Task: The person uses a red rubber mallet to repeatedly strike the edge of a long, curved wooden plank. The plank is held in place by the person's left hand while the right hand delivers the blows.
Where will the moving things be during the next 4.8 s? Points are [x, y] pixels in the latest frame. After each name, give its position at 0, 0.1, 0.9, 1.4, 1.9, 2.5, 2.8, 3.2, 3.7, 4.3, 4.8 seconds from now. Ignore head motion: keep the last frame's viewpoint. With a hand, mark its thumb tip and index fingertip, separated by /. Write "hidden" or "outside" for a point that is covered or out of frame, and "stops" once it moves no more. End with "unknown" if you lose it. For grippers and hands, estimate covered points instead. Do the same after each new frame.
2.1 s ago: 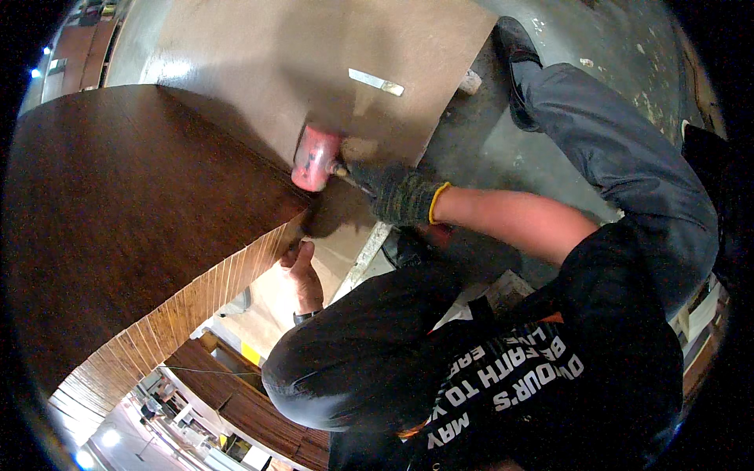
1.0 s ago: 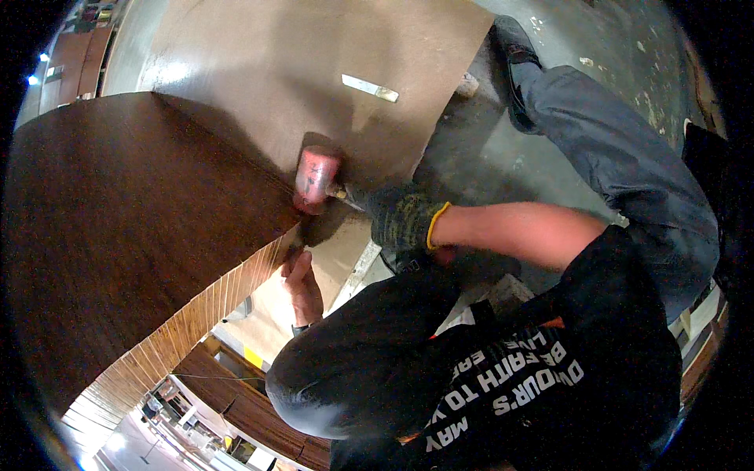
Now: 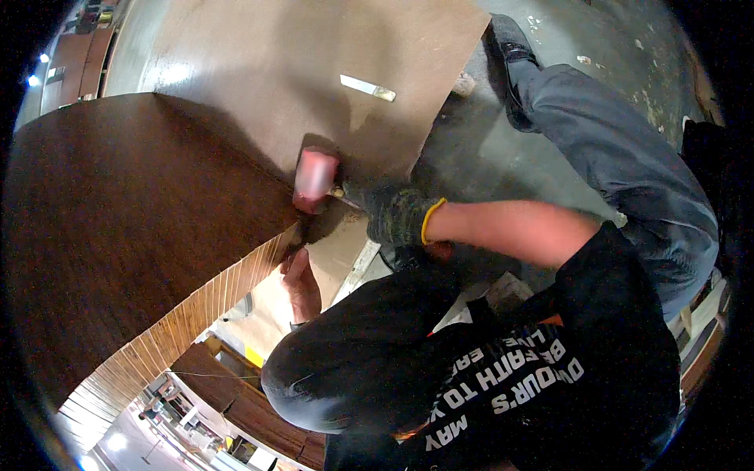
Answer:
red rubber mallet: [317, 181] [321, 152] [308, 186] [285, 109] stops
left hand: [299, 254]/[298, 251] [300, 255]/[298, 251] [303, 257]/[296, 243] [306, 255]/[293, 242] [316, 260]/[293, 241] [312, 261]/[289, 241] stops
right hand: [374, 220]/[351, 186] [368, 217]/[350, 182] [383, 238]/[368, 222] [327, 158]/[312, 129] [328, 237]/[328, 230] [325, 241]/[328, 236] [331, 240]/[317, 235] [337, 234]/[340, 233] [330, 237]/[332, 229] [350, 229]/[326, 227] [351, 238]/[342, 230]

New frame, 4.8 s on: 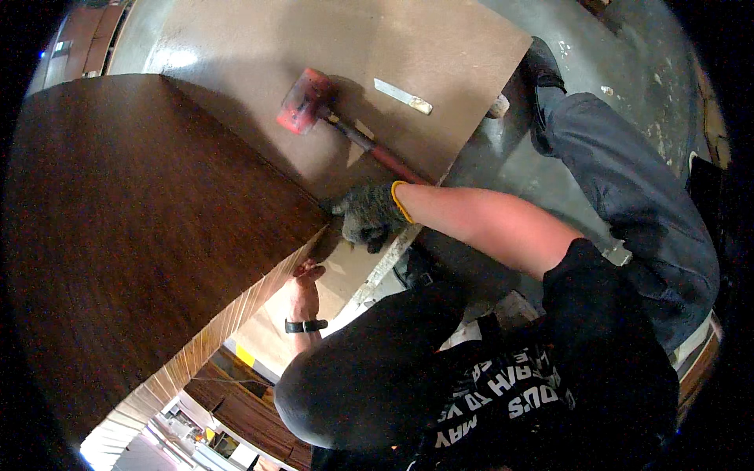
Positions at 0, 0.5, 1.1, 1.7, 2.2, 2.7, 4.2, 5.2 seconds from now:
red rubber mallet: [307, 102] [307, 102] [307, 102] [248, 148] [294, 189] [296, 194] [292, 183] [264, 211]
left hand: [317, 270]/[307, 260] [310, 263]/[307, 260] [239, 340]/[210, 308] [186, 344]/[157, 311] [233, 313]/[217, 282] [261, 316]/[233, 277] [257, 320]/[235, 289] [256, 322]/[233, 285]
right hand: [366, 249]/[356, 239] [372, 244]/[363, 239] [379, 162]/[374, 119] [335, 215]/[300, 164] [360, 236]/[330, 192] [360, 247]/[327, 202] [355, 251]/[328, 199] [345, 260]/[308, 208]

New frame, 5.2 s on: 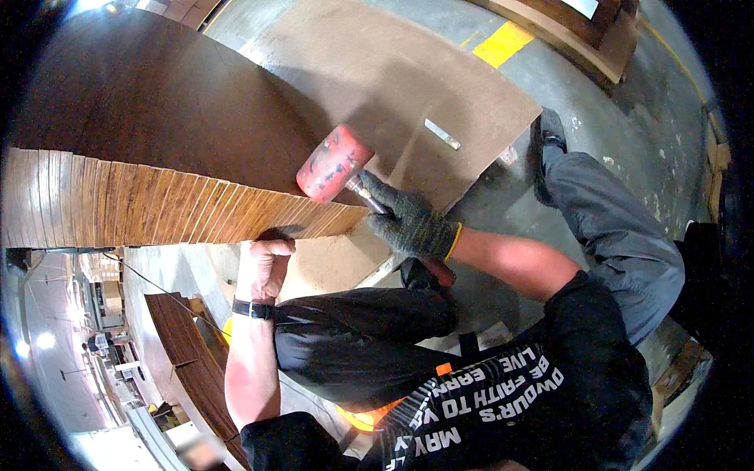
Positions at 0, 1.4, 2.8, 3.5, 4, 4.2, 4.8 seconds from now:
red rubber mallet: [336, 165] [320, 154] [318, 134] [295, 117] [282, 117] [272, 122] [250, 100]
left hand: [289, 247]/[284, 215] [276, 236]/[260, 206] [265, 232]/[239, 202] [254, 229]/[225, 203] [250, 228]/[218, 204] stops
right hand: [376, 218]/[366, 171] [368, 211]/[355, 165] [358, 205]/[352, 153] [343, 197]/[336, 139] [337, 193]/[324, 134] [333, 196]/[317, 137] [311, 184]/[299, 118]

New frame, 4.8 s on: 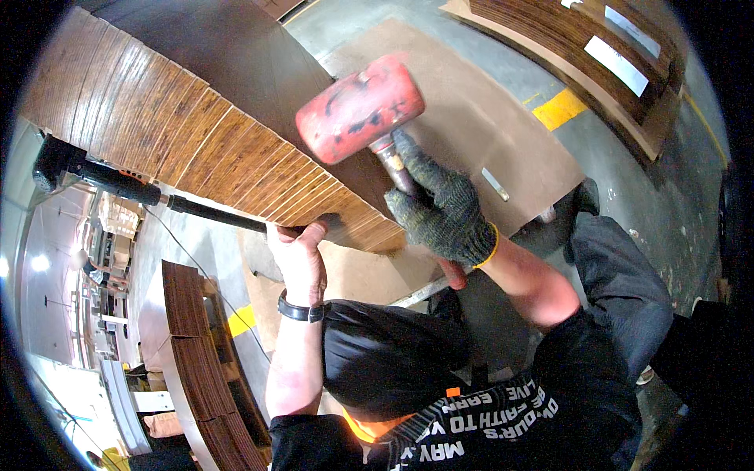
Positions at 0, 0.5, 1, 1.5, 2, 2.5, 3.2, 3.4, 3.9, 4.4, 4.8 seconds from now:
red rubber mallet: [362, 110] [373, 107] outside [389, 5] outside outside [271, 6] outside [267, 19] [284, 18] outside
left hand: [321, 224]/[294, 192] [320, 222]/[294, 189] [280, 211]/[245, 189] [215, 228]/[210, 203] [98, 165]/[125, 126] [102, 164]/[109, 168] [146, 149]/[167, 132] [149, 150]/[170, 131] [143, 157]/[165, 135] stops
right hand: [397, 198]/[400, 139] [399, 194]/[408, 132] [414, 55]/outside [367, 92]/[380, 56] [397, 86]/[406, 11] outside [319, 96]/[320, 33] [330, 101]/[335, 37] [322, 117]/[324, 31] [332, 124]/[341, 36] [314, 59]/outside

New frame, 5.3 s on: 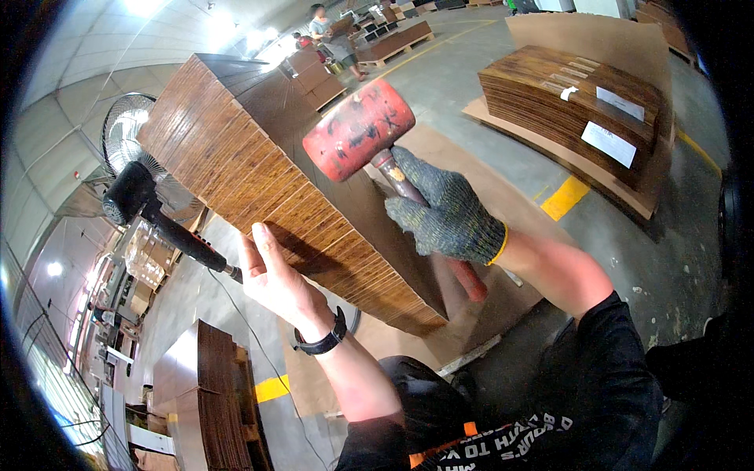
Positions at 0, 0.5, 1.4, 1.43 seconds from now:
red rubber mallet: [359, 132] [365, 135] [361, 111] [361, 106]
right hand: [398, 207]/[395, 159] [395, 212]/[398, 154] [386, 199]/[389, 142] [385, 193]/[388, 138]

